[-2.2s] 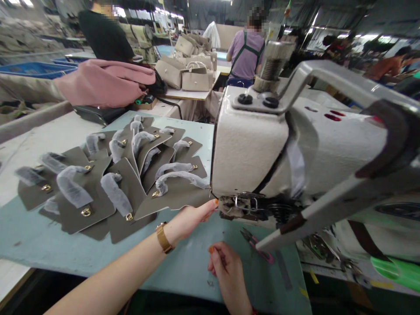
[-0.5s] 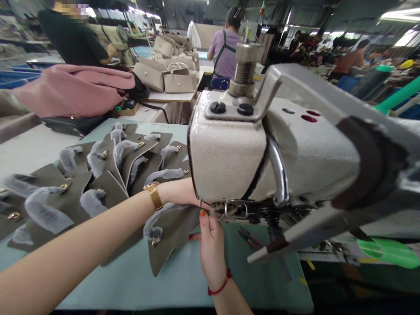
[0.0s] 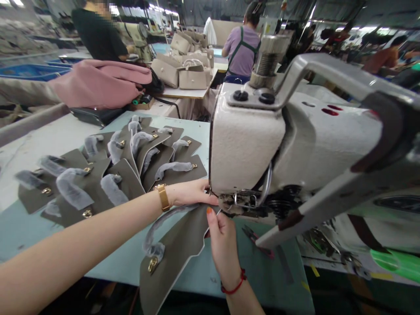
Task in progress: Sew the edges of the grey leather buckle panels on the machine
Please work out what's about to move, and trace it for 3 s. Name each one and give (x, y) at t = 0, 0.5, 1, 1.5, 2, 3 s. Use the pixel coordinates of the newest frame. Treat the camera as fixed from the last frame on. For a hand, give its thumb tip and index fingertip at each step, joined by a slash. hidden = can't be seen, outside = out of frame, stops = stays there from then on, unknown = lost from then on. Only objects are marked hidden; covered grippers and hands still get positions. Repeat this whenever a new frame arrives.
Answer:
grey leather buckle panel with wrapped handle: (178, 242) (207, 262) (211, 258) (211, 265) (210, 261) (208, 243)
left hand: (220, 200)/(219, 190) (224, 207)/(224, 197) (201, 237)/(204, 214) (213, 234)/(217, 226) (217, 233)/(217, 219) (216, 212)/(221, 222)
right hand: (210, 210)/(213, 232) (218, 217)/(221, 233) (220, 253)/(218, 270) (218, 256)/(214, 271) (217, 258)/(213, 272) (216, 231)/(212, 238)

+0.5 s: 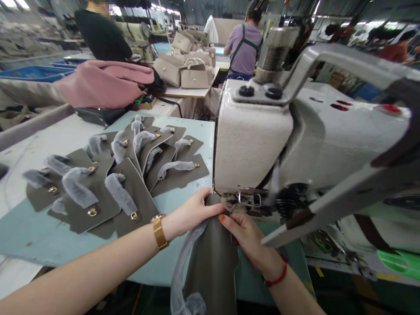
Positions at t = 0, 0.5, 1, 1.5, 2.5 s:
grey leather buckle panel with wrapped handle: (210, 261) (214, 257) (214, 264) (213, 260) (211, 242)
left hand: (227, 205)/(227, 196) (204, 236)/(207, 212) (217, 233)/(220, 225) (220, 232)/(220, 218) (219, 211)/(224, 221)
right hand: (221, 216)/(224, 232) (224, 252)/(221, 268) (222, 255)/(218, 270) (220, 257)/(216, 270) (219, 230)/(215, 237)

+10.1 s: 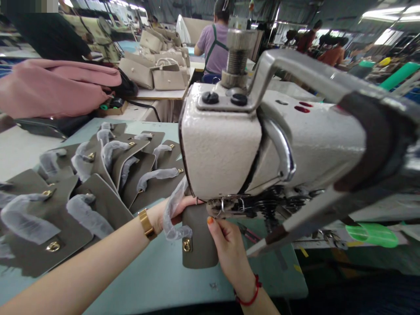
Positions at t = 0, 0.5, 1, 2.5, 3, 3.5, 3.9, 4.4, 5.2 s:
grey leather buckle panel with wrapped handle: (198, 222) (196, 219) (208, 226) (203, 220) (198, 216) (195, 217) (197, 219) (196, 221) (196, 217)
left hand: (205, 199)/(206, 192) (206, 202)/(208, 201) (206, 206)/(209, 200) (211, 198)/(210, 183) unknown
right hand: (211, 219)/(219, 239) (210, 225)/(217, 244) (227, 217)/(227, 228) (219, 216)/(217, 225) (213, 216)/(208, 226) (213, 221)/(210, 233) (212, 231)/(211, 253) (220, 229)/(210, 255) (214, 231)/(209, 256)

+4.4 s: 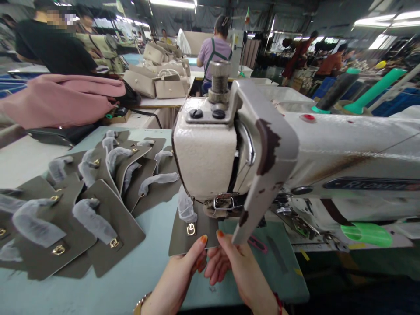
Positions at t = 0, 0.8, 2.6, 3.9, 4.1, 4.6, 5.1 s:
grey leather buckle panel with wrapped handle: (195, 222) (194, 218) (185, 208) (184, 203) (183, 203) (180, 212) (185, 217)
left hand: (202, 238)/(200, 267) (208, 234)/(211, 269) (203, 217)/(196, 231) (203, 207)/(198, 228) (204, 212)/(206, 233) (208, 249)/(215, 246) (192, 226)/(195, 208)
right hand: (217, 230)/(208, 256) (211, 231)/(206, 257) (209, 222)/(204, 238) (204, 250)/(200, 262) (204, 249)/(202, 264) (214, 240)/(206, 246) (205, 214)/(211, 235)

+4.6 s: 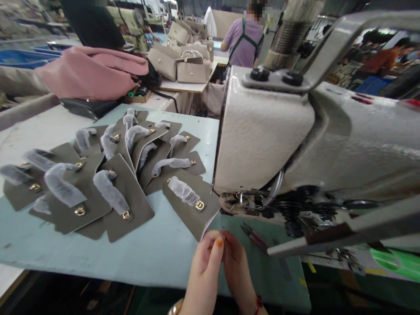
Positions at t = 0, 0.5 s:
left hand: (216, 241)/(222, 240) (202, 215)/(206, 198)
right hand: (221, 233)/(212, 237) (216, 207)/(220, 228)

